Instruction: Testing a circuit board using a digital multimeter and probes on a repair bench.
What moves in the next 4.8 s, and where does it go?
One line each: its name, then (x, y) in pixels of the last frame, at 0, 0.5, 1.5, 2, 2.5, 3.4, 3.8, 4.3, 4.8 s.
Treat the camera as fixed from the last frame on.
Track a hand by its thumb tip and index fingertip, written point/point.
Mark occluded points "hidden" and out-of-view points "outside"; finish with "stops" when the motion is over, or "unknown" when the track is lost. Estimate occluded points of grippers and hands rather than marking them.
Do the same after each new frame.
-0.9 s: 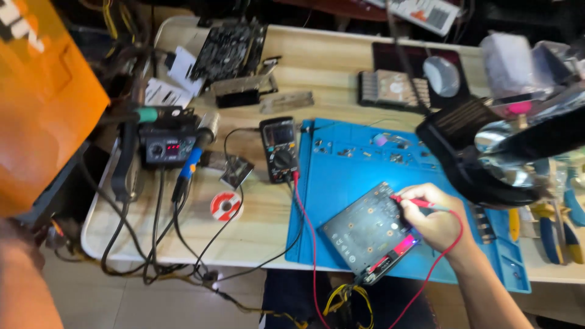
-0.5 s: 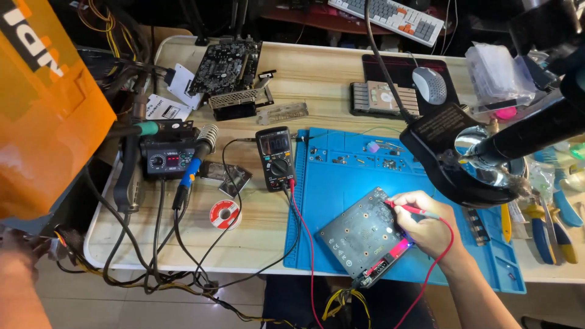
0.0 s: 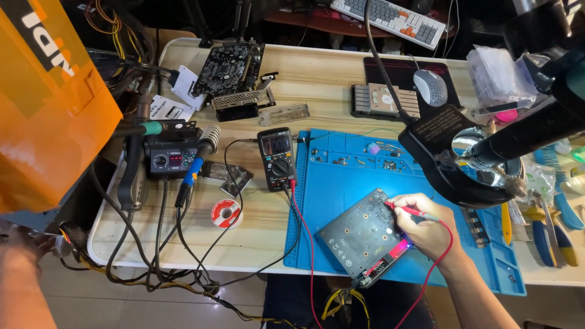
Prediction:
left hand: (40, 272)/(33, 247) (45, 273)/(53, 242) (44, 269)/(47, 245) (42, 271)/(53, 239) (43, 270)/(50, 243) (37, 271)/(32, 247) (42, 269)/(47, 244) (39, 270)/(49, 242) (38, 271)/(50, 238)

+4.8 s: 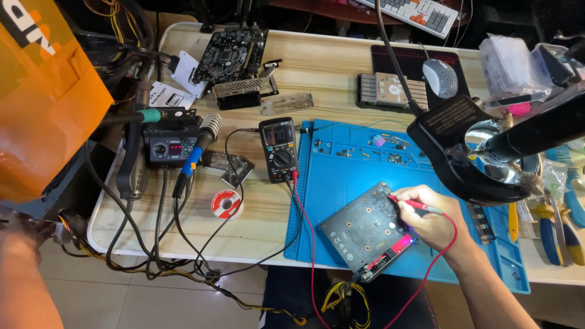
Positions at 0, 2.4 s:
left hand: (39, 258)/(50, 225) (144, 319)/(131, 313)
right hand: (401, 205)/(397, 204) (413, 193)/(410, 185)

